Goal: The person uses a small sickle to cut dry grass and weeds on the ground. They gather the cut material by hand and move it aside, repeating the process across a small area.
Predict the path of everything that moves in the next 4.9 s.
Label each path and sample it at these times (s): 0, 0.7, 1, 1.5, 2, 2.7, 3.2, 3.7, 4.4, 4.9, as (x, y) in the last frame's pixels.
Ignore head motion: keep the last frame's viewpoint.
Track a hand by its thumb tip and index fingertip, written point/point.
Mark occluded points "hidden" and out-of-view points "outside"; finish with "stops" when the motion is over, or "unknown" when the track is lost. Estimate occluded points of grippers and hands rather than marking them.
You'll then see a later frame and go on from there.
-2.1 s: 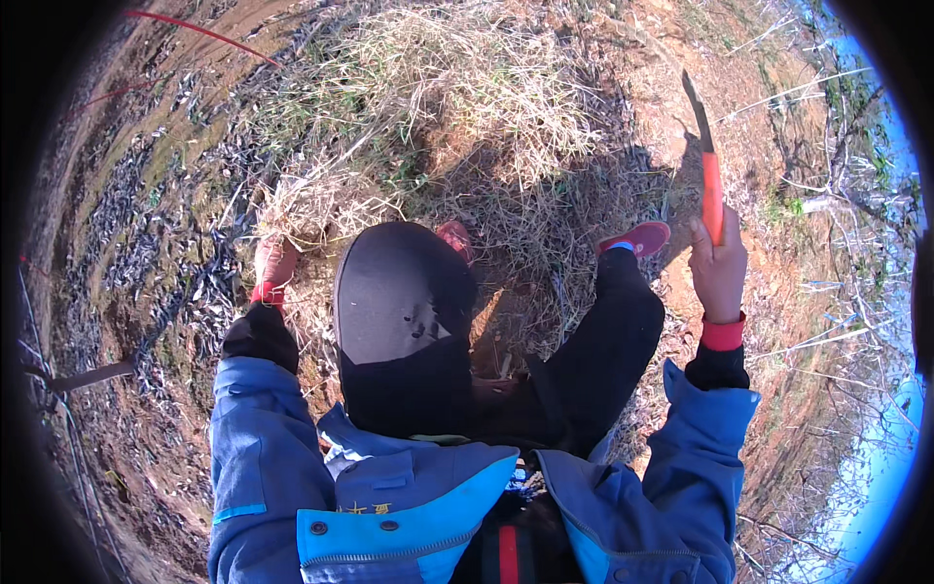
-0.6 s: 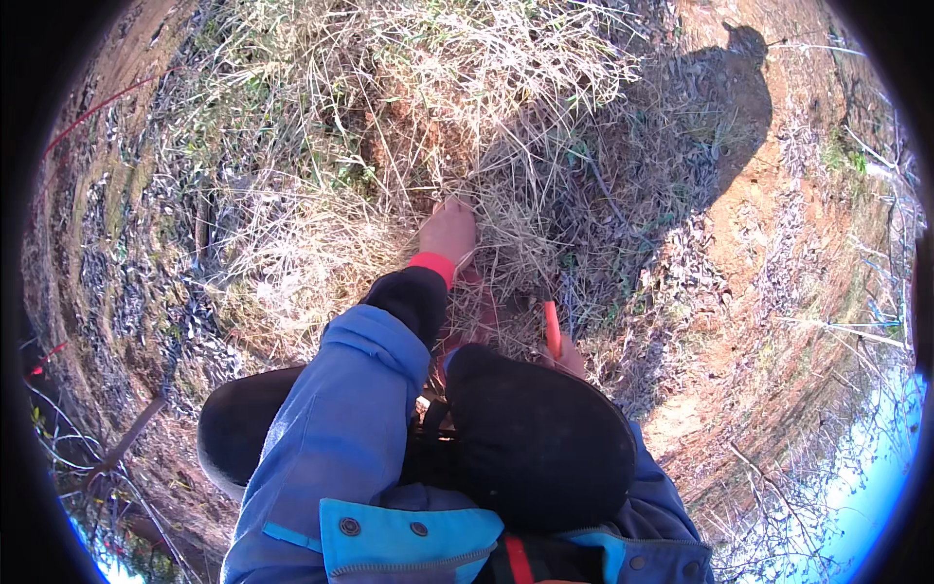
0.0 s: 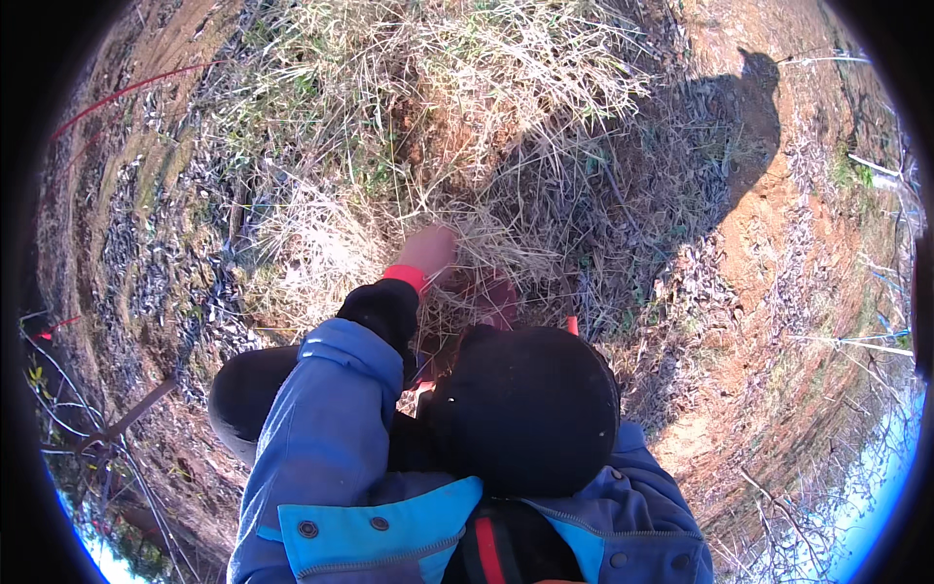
sickle with orange handle: (572, 321) (506, 208) (497, 224) (469, 177) (484, 240) (414, 135) (464, 195) (446, 155) (474, 201) (462, 228)
bundle of dry grass: (445, 248) (202, 239) (327, 297) (383, 267) (410, 248) (360, 228) (380, 201) (361, 202) (347, 251) (347, 263)
left hand: (445, 251)/(445, 249) (199, 265)/(199, 264) (349, 324)/(348, 319) (404, 281)/(406, 270) (420, 251)/(423, 244) (357, 236)/(365, 232) (395, 208)/(372, 184) (379, 220)/(372, 225) (331, 275)/(337, 265) (351, 294)/(346, 299)
right hand: (558, 347)/(568, 345) (552, 314)/(555, 308) (550, 314)/(556, 311) (480, 222)/(493, 217) (496, 277)/(506, 261) (438, 180)/(445, 171) (478, 237)/(487, 223) (462, 190)/(473, 181) (481, 255)/(495, 241) (480, 268)/(494, 256)

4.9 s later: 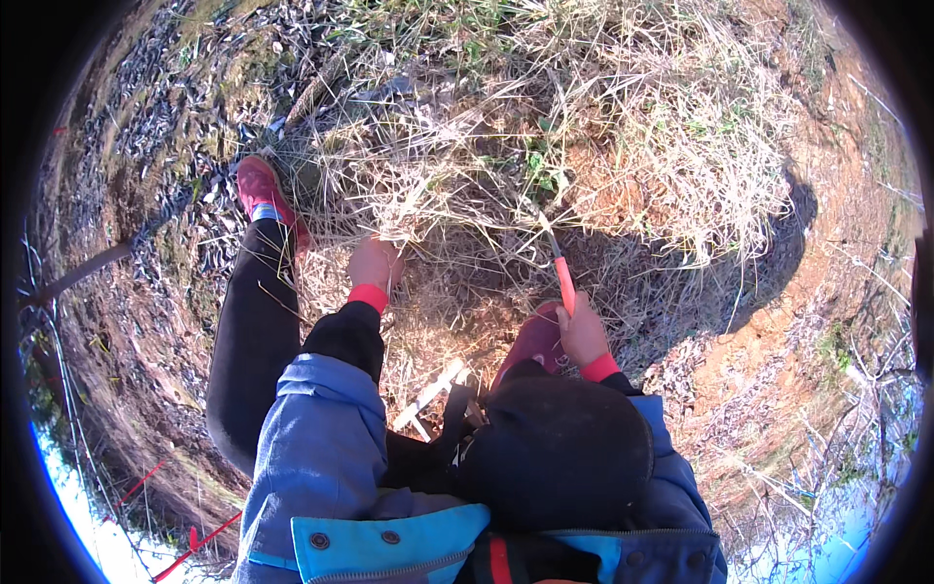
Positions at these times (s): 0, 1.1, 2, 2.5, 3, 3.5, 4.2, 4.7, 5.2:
sickle with orange handle: (559, 258) (506, 181) (571, 300) (652, 280) (589, 192) (573, 325) (598, 243) (575, 336) (498, 241)
bundle of dry grass: (406, 216) (439, 165) (439, 246) (476, 197) (471, 188) (460, 261) (453, 279) (445, 314) (434, 308)
left hand: (396, 253)/(386, 253) (432, 186)/(419, 168) (428, 269)/(429, 255) (530, 191)/(558, 177) (510, 171)/(511, 166) (465, 259)/(470, 251) (449, 294)/(458, 271) (428, 320)/(436, 299) (423, 322)/(430, 299)
right hand: (558, 307)/(574, 301) (513, 222)/(524, 213) (572, 346)/(585, 339) (625, 321)/(633, 319) (586, 253)/(604, 212) (574, 376)/(587, 337) (593, 298)/(609, 260) (585, 377)/(591, 340) (512, 280)/(510, 244)

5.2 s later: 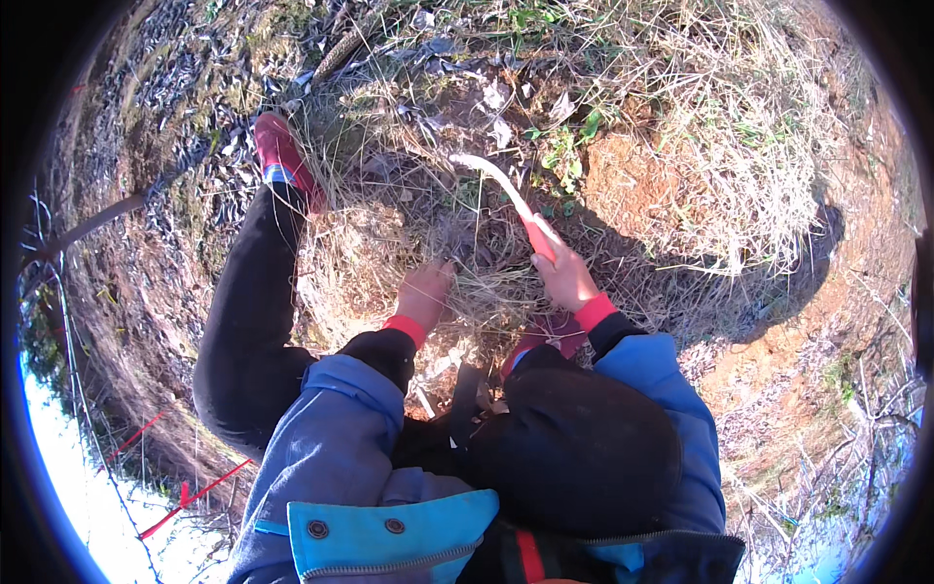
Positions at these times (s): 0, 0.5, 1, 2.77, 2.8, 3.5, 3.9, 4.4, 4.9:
sickle with orange handle: (527, 218) (562, 280) (561, 274) (546, 307) (546, 306) (655, 295) (608, 289) (591, 288) (557, 276)
bundle of dry grass: (452, 280) (467, 255) (469, 283) (481, 293) (477, 289) (496, 299) (503, 281) (514, 268) (495, 275)
left hand: (440, 293)/(449, 270) (442, 257)/(442, 240) (447, 297)/(441, 295) (455, 300)/(450, 298) (452, 295)/(449, 292) (481, 306)/(498, 297) (514, 274)/(544, 271) (498, 262)/(520, 249) (481, 266)/(487, 264)
right hand: (538, 260)/(539, 223) (583, 328)/(585, 286) (573, 321)/(578, 281) (566, 351)/(556, 304) (576, 353)/(567, 307) (638, 348)/(655, 317) (604, 342)/(613, 320) (597, 339)/(607, 307) (571, 328)/(574, 285)

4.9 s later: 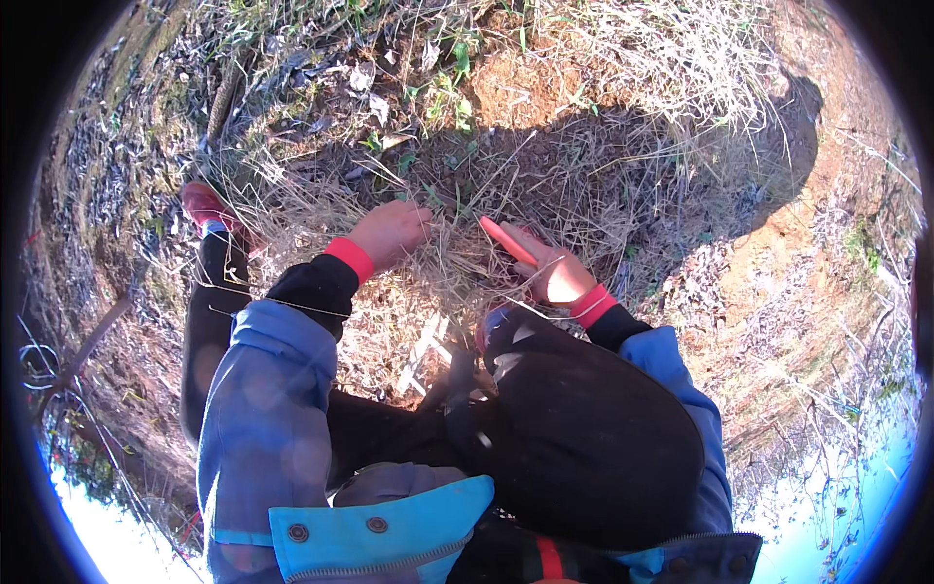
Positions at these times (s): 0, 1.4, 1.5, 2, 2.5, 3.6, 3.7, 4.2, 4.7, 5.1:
sickle with orange handle: (485, 223) (580, 306) (579, 306) (654, 316) (793, 336) hidden hidden (796, 192) (674, 129) (666, 133)
bundle of dry grass: (430, 245) (518, 234) (517, 226) (442, 200) (283, 162) (668, 402) (695, 402) (681, 212) (620, 100) (640, 93)
small wooden stool: (428, 353) (428, 353) (428, 353) (428, 353) (428, 353) (428, 353) (428, 353) (438, 339) (423, 338) (369, 296)
left hand: (413, 241)/(418, 237) (542, 236)/(556, 233) (541, 234)/(550, 228) (480, 206)/(482, 201) (288, 187)/(277, 167) (457, 302)/(446, 272) (444, 311)/(425, 293) (468, 377)/(470, 368) (470, 371)/(461, 366) (430, 363)/(419, 355)
right hand: (518, 273)/(508, 226) (607, 392)/(607, 393) (615, 405)/(616, 406) (624, 379)/(627, 377) (692, 363)/(710, 351) (878, 349)/(904, 256) (896, 358)/(919, 288) (708, 208)/(715, 193) (607, 149)/(619, 140) (622, 136)/(639, 131)

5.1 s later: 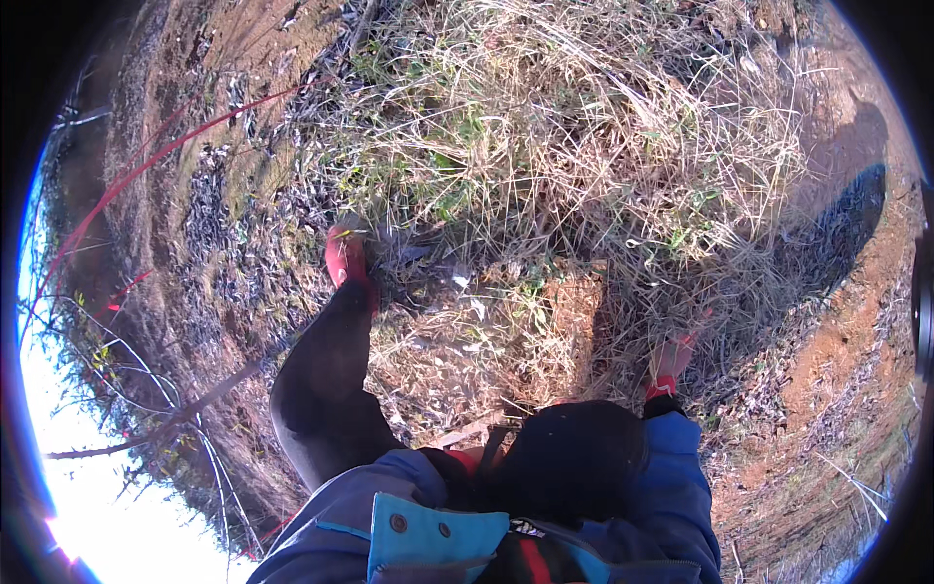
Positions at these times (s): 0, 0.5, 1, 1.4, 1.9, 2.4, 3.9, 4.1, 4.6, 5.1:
sickle with orange handle: (703, 315) (708, 320) (713, 524) outside outside (539, 564) (483, 380) (494, 372) (449, 226) (437, 217)
bundle of dry grass: (671, 307) (652, 309) (644, 439) (544, 566) outside (473, 566) hidden hidden hidden hidden
small wooden stool: (467, 434) (390, 345) (404, 340) (377, 340) stops
tuft of green and dry weeds: hidden hidden hidden hidden hidden hidden (379, 126) (400, 124) (413, 142) (411, 156)
left hand: (503, 478)/(498, 469) (395, 423)/(397, 407) (399, 382)/(403, 374) (428, 344)/(430, 333) (425, 317)/(429, 303) (414, 327)/(418, 313) (364, 113)/(369, 103) (384, 122)/(393, 114) (401, 156)/(400, 130) (391, 154)/(394, 153)
right hand: (664, 322)/(681, 313) (662, 330)/(681, 328) (662, 435)/(669, 441) (580, 541)/(581, 540) outside (531, 545)/(531, 545) (461, 435)/(482, 428) (468, 425)/(491, 416) (419, 282)/(439, 272) (416, 256)/(431, 254)

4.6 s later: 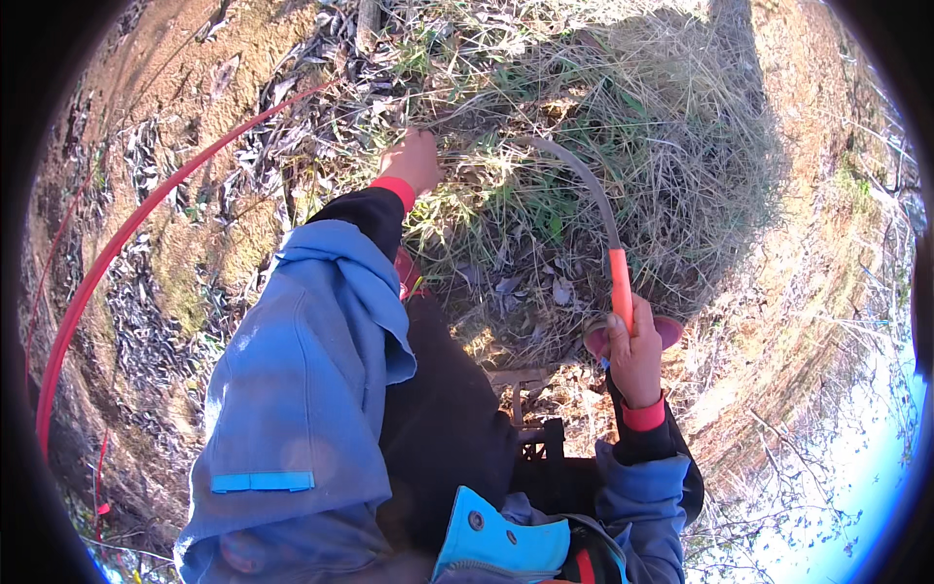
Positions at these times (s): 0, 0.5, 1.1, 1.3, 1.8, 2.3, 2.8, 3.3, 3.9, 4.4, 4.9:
sickle with orange handle: (616, 250) (533, 240) (554, 302) (555, 300) (491, 216) (370, 172) (449, 251) (390, 186) (372, 190) (438, 259) (567, 250)
tuft of green and dry weeds: (445, 158) (450, 175) (436, 186) (438, 195) (378, 191) (322, 193) (332, 204) (323, 202) (324, 207) (356, 253) (401, 215)
left hand: (439, 177)/(424, 146) (428, 177)/(427, 176) (432, 192)/(443, 154) (423, 208)/(426, 178) (356, 202)/(362, 175) (309, 207)/(293, 208) (310, 213)/(300, 216) (301, 212)/(293, 211) (304, 209)/(295, 212) (339, 270)/(340, 255) (384, 225)/(374, 180)
right hand: (612, 315)/(617, 297) (527, 289)/(539, 280) (549, 345)/(564, 331) (554, 341)/(566, 330) (510, 280)/(511, 243) (405, 217)/(389, 182) (464, 294)/(461, 255) (410, 238)/(406, 200) (391, 236)/(385, 195) (460, 313)/(465, 276) (566, 301)/(580, 274)

